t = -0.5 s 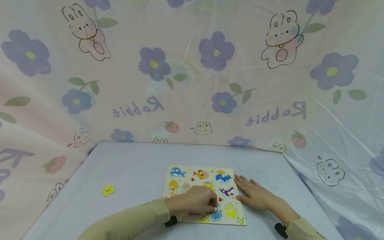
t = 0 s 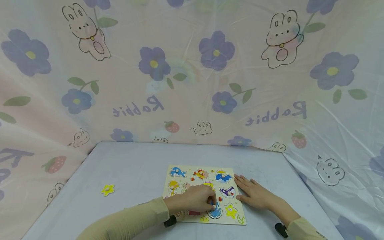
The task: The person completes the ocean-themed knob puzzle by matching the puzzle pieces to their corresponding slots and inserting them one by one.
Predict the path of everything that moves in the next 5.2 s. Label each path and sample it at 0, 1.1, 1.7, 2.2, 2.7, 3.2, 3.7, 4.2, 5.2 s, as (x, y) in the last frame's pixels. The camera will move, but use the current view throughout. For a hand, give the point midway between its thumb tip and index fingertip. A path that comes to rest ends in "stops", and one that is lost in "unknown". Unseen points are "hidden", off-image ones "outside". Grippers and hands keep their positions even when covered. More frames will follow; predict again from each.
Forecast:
yellow starfish puzzle piece: (108, 190) (108, 190) (108, 190) (108, 190) (108, 190) (108, 190) (107, 188) (106, 185) (115, 187)
left hand: (217, 211) (218, 211) (217, 211) (215, 211) (216, 210) (188, 185) (137, 179) (115, 189) (116, 188)

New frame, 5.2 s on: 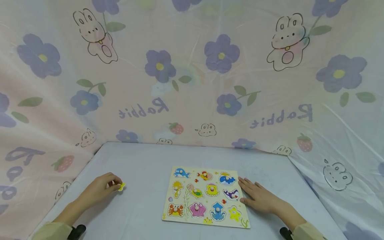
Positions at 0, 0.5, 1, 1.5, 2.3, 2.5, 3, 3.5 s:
yellow starfish puzzle piece: (121, 187) (149, 179) (181, 179) (206, 184) (232, 208) (234, 211) (235, 213) (236, 215)
left hand: (121, 188) (149, 182) (181, 181) (207, 187) (234, 209) (236, 212) (237, 214) (239, 216)

